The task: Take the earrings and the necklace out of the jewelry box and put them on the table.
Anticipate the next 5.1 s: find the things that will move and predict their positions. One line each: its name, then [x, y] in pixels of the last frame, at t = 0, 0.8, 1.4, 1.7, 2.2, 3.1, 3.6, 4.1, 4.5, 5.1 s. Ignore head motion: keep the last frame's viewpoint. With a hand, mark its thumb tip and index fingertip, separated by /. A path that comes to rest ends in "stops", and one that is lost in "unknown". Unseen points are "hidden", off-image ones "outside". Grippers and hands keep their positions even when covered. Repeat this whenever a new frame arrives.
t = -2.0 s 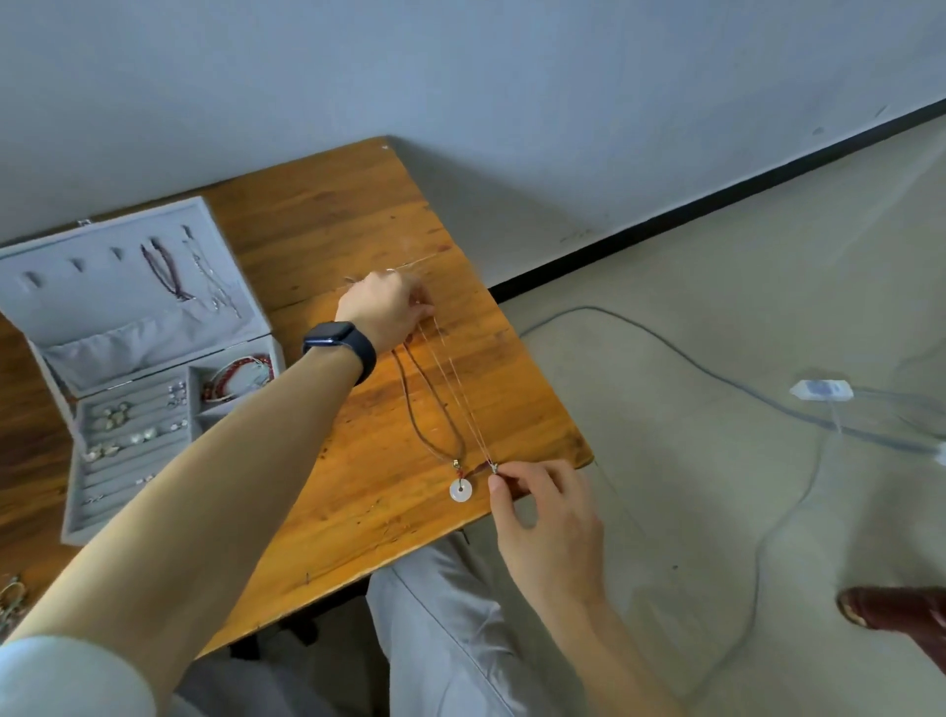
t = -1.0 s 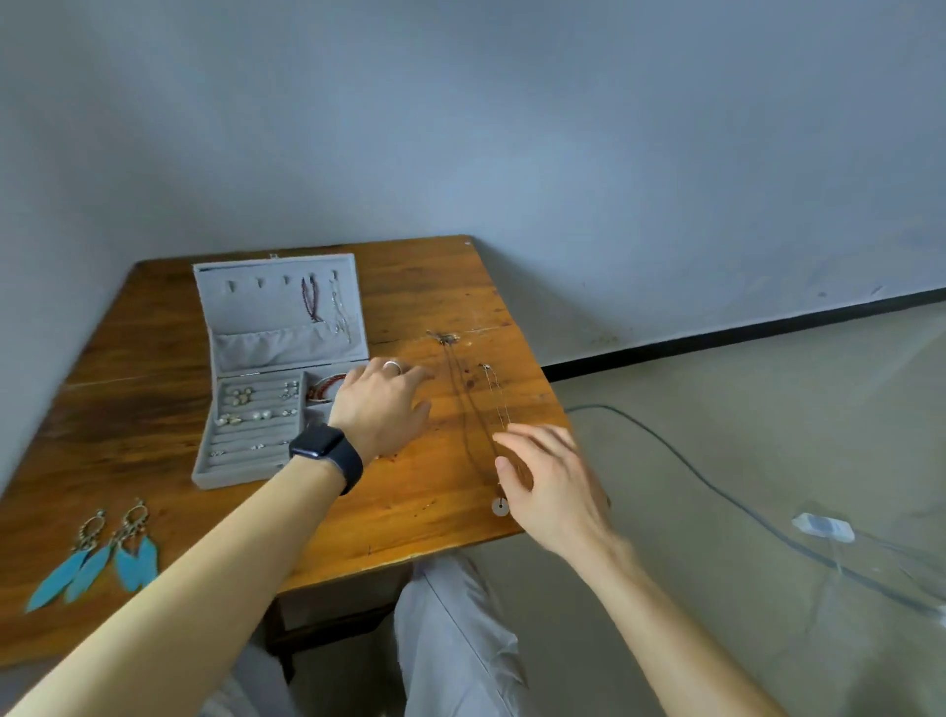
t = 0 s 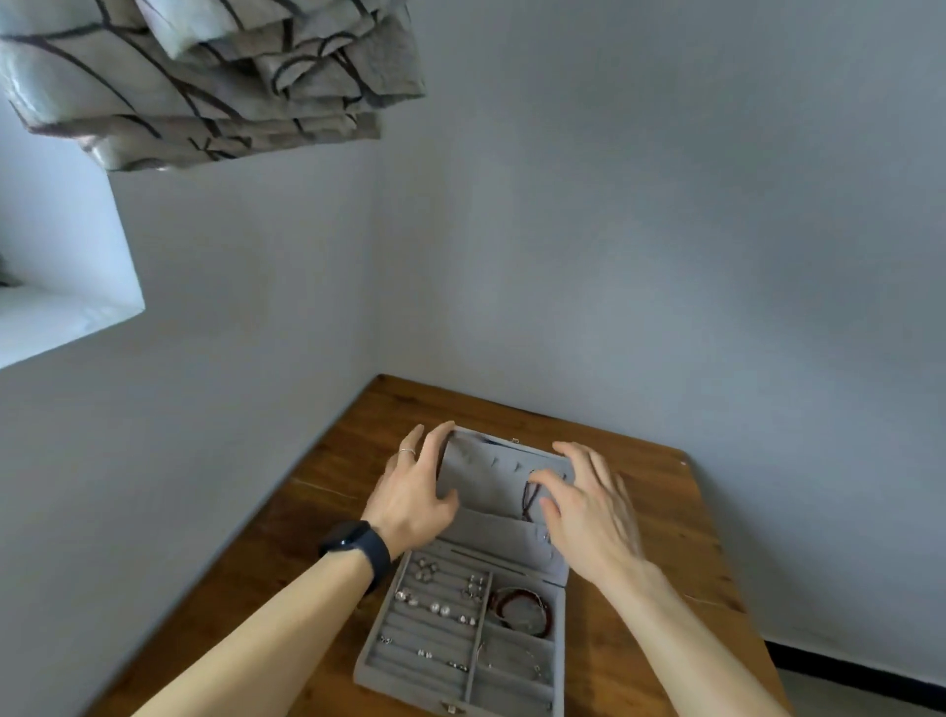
dark red cord necklace: [528, 498] [523, 481] [530, 496] [563, 578] [616, 657] [615, 633] outside outside outside outside
left hand: [452, 494]/[451, 422] [446, 482]/[437, 407] [584, 465]/[572, 403] [606, 536]/[594, 516] [643, 649]/[641, 599] [622, 496]/[597, 482] [650, 647]/[659, 644] [562, 658]/[572, 644] outside outside
right hand: [550, 504]/[538, 484] [554, 424]/[557, 430] [579, 367]/[582, 373] [598, 413]/[605, 421] [650, 465]/[656, 475] outside outside outside outside outside

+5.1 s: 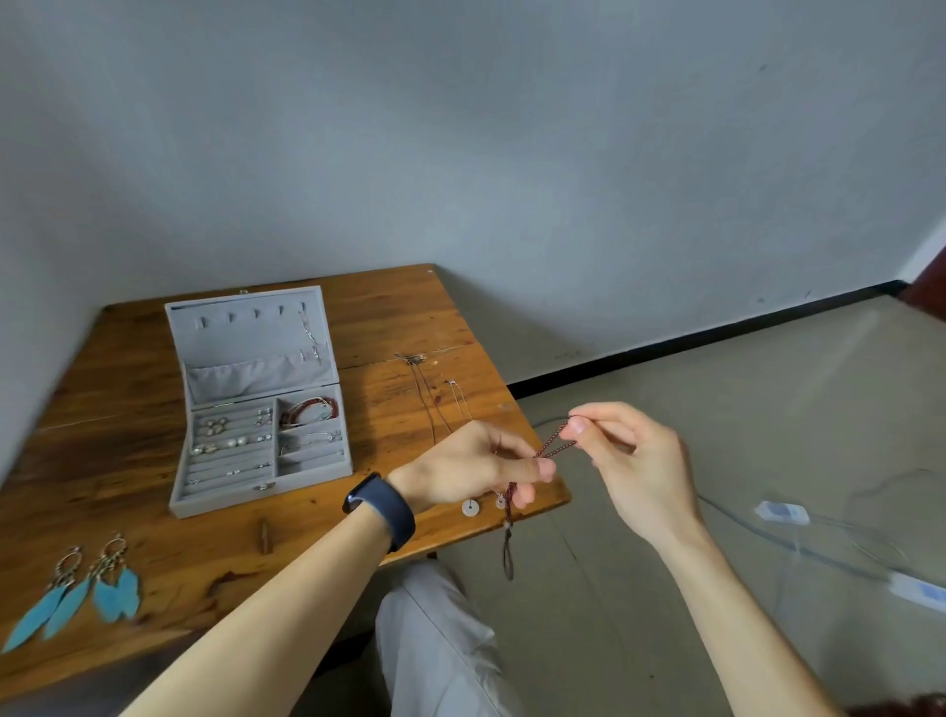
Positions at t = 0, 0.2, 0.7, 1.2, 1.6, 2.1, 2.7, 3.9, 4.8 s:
dark red cord necklace: [514, 488] [532, 467] [531, 464] [477, 476] [478, 453] [482, 471] [476, 470] hidden hidden
left hand: [553, 461]/[543, 483] [524, 457]/[538, 473] [456, 456]/[432, 476] [440, 390]/[445, 394] [472, 342]/[464, 344] [475, 372]/[479, 370] [464, 363]/[475, 363] [337, 420]/[340, 381] [230, 330]/[229, 278]
right hand: [574, 425]/[569, 422] [578, 442]/[572, 438] [627, 447]/[617, 444] [566, 529]/[564, 529] [533, 491]/[530, 490] [531, 493]/[530, 493] [528, 496]/[530, 501] [397, 405]/[390, 390] [304, 318]/[291, 314]

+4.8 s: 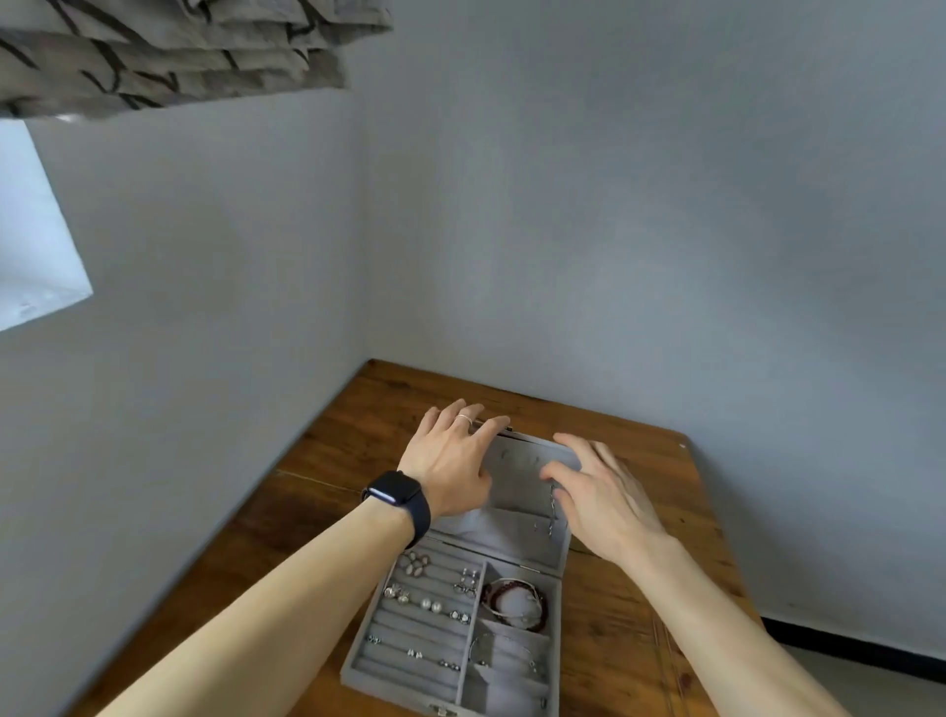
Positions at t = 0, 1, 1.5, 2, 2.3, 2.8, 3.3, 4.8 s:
thin silver chain necklace with charm: [553, 513] [587, 438] [576, 514] [583, 700] outside outside outside outside
left hand: [481, 468]/[503, 410] [480, 468]/[501, 417] [620, 463]/[607, 460] [603, 620]/[594, 615] [597, 690]/[590, 669] outside [625, 680]/[662, 696] outside
right hand: [559, 486]/[544, 472] [617, 386]/[616, 390] [610, 417]/[610, 424] [589, 575]/[602, 556] [599, 625]/[611, 614] [627, 685]/[633, 672] outside outside

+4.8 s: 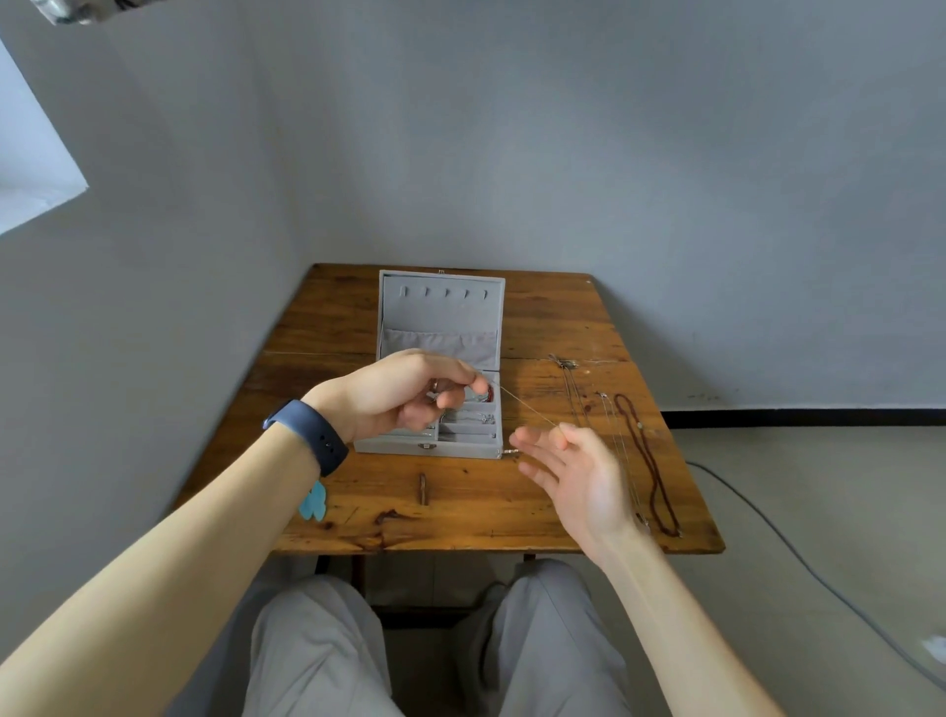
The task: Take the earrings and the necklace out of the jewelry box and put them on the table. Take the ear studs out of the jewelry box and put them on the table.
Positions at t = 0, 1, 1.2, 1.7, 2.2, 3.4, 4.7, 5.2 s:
thin silver chain necklace with charm: [525, 409] [514, 426] [516, 423] [586, 466] [682, 489] [681, 493] [684, 484] [684, 484]
left hand: [477, 379]/[487, 392] [469, 353]/[495, 348] [486, 360]/[513, 356] [566, 394]/[571, 405] [669, 414]/[663, 417] [660, 423]/[664, 411] [395, 440]/[361, 403] [395, 449]/[361, 409]
right hand: [555, 429]/[555, 450] [511, 488]/[514, 460] [520, 498]/[525, 463] [615, 527]/[612, 501] [713, 541]/[722, 540] [711, 537]/[710, 521] [399, 372]/[398, 367] [393, 377]/[393, 373]

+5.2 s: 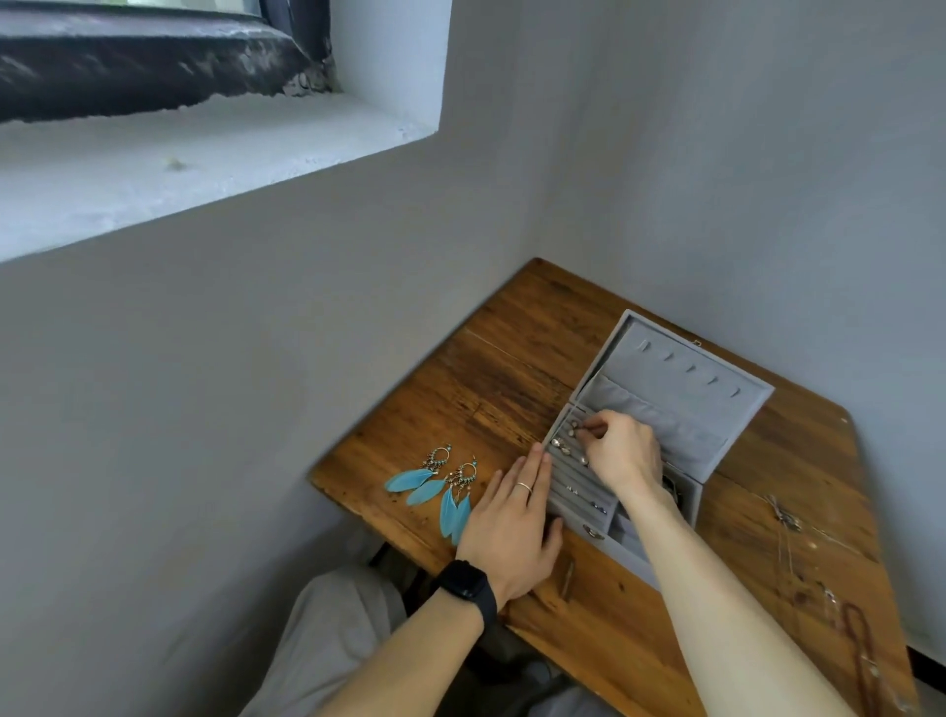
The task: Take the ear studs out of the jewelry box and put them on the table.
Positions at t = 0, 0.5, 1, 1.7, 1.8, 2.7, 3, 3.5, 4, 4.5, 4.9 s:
pearl drop earring: [578, 432] [660, 501] [648, 635] [644, 636] [642, 635] [530, 614] [502, 613] [516, 573] stops
pearl drop earring: [571, 429] hidden hidden [591, 418] [600, 415] [488, 600] [474, 598] [499, 558] stops
left hand: [559, 514]/[544, 449] [583, 448]/[581, 427] [571, 420]/[565, 417] [595, 408]/[587, 411] [603, 406]/[596, 407] [487, 596]/[500, 595] [484, 588]/[492, 584] [515, 542]/[522, 540] [524, 527]/[527, 521] [575, 448]/[587, 443] [625, 426]/[617, 422]
right hand: [583, 427]/[583, 420] [654, 508]/[665, 502] [654, 635]/[666, 632] [653, 640]/[663, 637] [651, 639]/[661, 636] [543, 628]/[535, 614] [514, 601]/[503, 590] [529, 556]/[523, 547] [542, 556]/[542, 538] [631, 505]/[628, 492] [638, 447]/[635, 441]

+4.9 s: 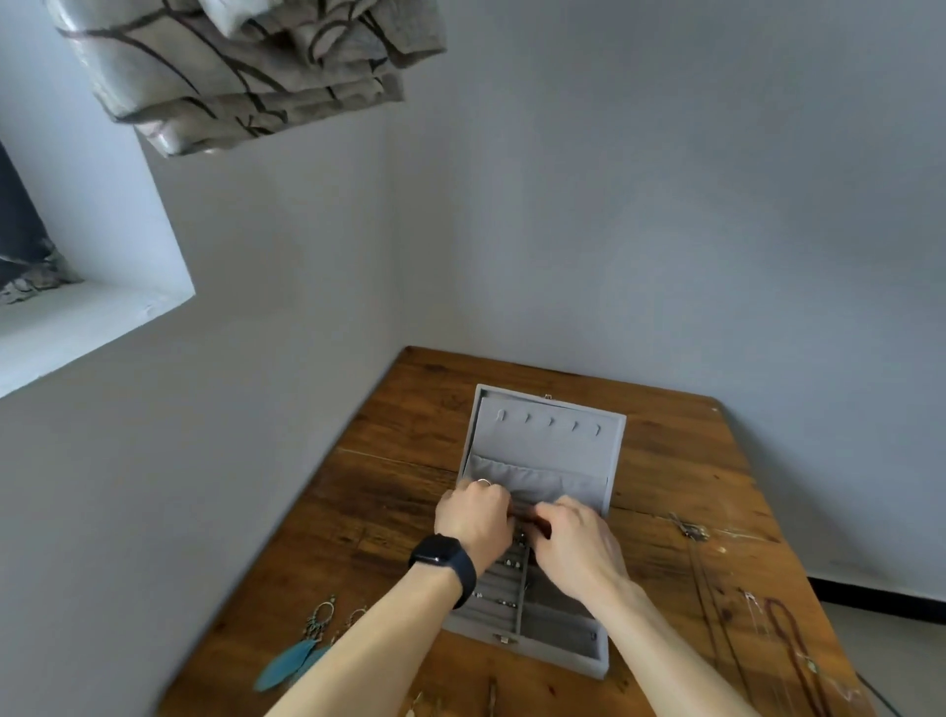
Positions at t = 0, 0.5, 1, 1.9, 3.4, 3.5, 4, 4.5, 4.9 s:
small silver dangle earring: [498, 533] [475, 529] [448, 525] outside [475, 690] [475, 690] [478, 683] [486, 700] [486, 700]
small silver dangle earring: hidden hidden hidden outside [483, 711] [494, 716] stops
left hand: [509, 502]/[504, 499] [506, 506]/[503, 511] [445, 523]/[445, 522] [476, 707]/[484, 696] [451, 651]/[479, 634] [466, 655]/[494, 638] [478, 664]/[492, 648] [472, 660]/[483, 652] outside/[426, 703]
right hand: [528, 520]/[525, 512] [531, 522]/[529, 522] [525, 514]/[523, 515] outside outside/[485, 697] outside/[480, 691] outside/[483, 707] outside outside

